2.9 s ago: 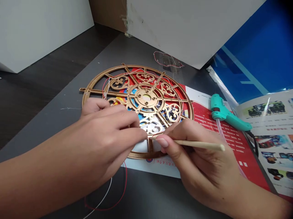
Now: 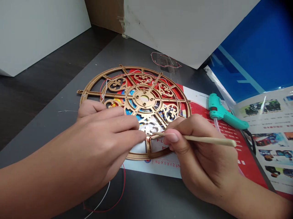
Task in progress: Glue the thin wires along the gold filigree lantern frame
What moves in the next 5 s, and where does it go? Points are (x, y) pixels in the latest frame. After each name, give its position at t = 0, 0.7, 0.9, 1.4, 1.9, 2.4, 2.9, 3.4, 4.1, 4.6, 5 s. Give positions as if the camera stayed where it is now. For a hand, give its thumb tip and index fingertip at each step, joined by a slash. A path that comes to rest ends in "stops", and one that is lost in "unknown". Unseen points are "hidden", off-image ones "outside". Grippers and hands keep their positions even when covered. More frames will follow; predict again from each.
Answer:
thin wooden stick: (197, 139) (207, 143) (225, 152) (185, 140) (226, 145) (199, 133) (189, 138) (188, 143) (189, 144) (196, 149) (197, 143)
left hand: (128, 135)/(136, 148) (127, 134)/(139, 146) (127, 133)/(139, 146) (131, 134)/(140, 143) (128, 135)/(136, 148) (127, 133)/(139, 146) (129, 136)/(138, 145) (132, 134)/(136, 143) (131, 137)/(135, 147) (147, 163)/(146, 153) (130, 138)/(140, 146)
right hand: (158, 133)/(177, 159) (174, 134)/(173, 154) (185, 129)/(167, 142) (169, 134)/(183, 154) (173, 134)/(170, 126) (171, 131)/(167, 139) (157, 141)/(161, 149) (156, 147)/(157, 155) (159, 148)/(156, 154) (160, 146)/(155, 155) (154, 146)/(153, 146)

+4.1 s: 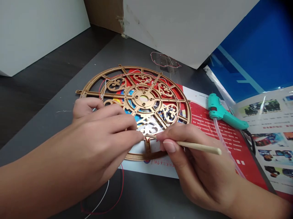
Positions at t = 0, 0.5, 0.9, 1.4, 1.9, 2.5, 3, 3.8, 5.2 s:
thin wooden stick: (188, 145) (194, 150) (195, 144) (200, 149) (185, 153) (185, 144) (198, 140) (186, 149) (211, 145)
left hand: (129, 137)/(133, 147) (146, 164)/(145, 153) (129, 138)/(139, 146) (128, 135)/(137, 145) (132, 136)/(140, 144) (131, 135)/(136, 145) (130, 135)/(138, 145) (128, 137)/(134, 146) (126, 133)/(140, 145)
right hand: (157, 149)/(154, 155) (158, 147)/(153, 156) (152, 147)/(151, 146) (158, 145)/(153, 161) (135, 159)/(138, 149) (105, 168)/(123, 137) (167, 140)/(159, 157) (151, 152)/(157, 161) (173, 128)/(169, 147)

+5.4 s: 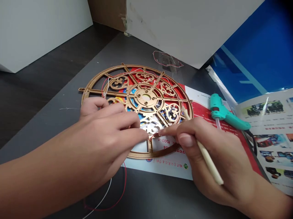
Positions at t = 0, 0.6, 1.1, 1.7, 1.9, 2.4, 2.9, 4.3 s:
thin wooden stick: (202, 149) (185, 155) (173, 147) (176, 143) (179, 145) (179, 143) (175, 141) (208, 140)
right hand: (172, 137)/(174, 158) (166, 150)/(160, 160) (158, 148)/(163, 165) (154, 149)/(164, 159) (153, 150)/(165, 159) (154, 143)/(165, 157) (157, 134)/(162, 154) (161, 133)/(168, 148)

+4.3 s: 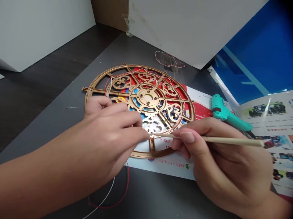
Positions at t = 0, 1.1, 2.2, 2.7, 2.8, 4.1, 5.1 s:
thin wooden stick: (211, 139) (191, 164) (195, 166) (195, 160) (193, 161) (212, 140) (203, 141)
left hand: (134, 131)/(143, 143) (143, 149)/(147, 144) (135, 131)/(141, 143) (135, 132)/(142, 144) (135, 131)/(141, 144) (132, 130)/(143, 145) (132, 130)/(145, 145)
right hand: (164, 132)/(170, 147) (146, 149)/(169, 175) (151, 148)/(170, 175) (157, 143)/(173, 171) (153, 144)/(171, 175) (170, 132)/(178, 144) (169, 130)/(176, 150)

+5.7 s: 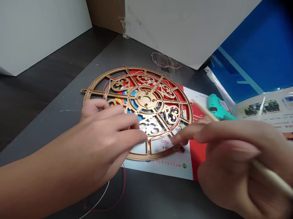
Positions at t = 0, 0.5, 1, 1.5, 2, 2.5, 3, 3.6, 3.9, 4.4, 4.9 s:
thin wooden stick: (212, 147) (229, 153) (195, 145) (196, 142) (194, 147) (192, 155) (198, 150) (194, 149) (191, 147) (192, 147) (194, 145)

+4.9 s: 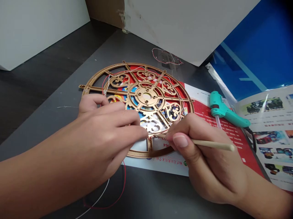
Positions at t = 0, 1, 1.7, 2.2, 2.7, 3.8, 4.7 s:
thin wooden stick: (198, 142) (209, 128) (208, 136) (197, 144) (197, 144) (195, 146) (195, 145)
right hand: (161, 135)/(179, 159) (175, 118)/(191, 146) (171, 128)/(195, 152) (161, 137)/(186, 160) (162, 137)/(188, 159) (159, 138)/(180, 159) (157, 139)/(182, 161)

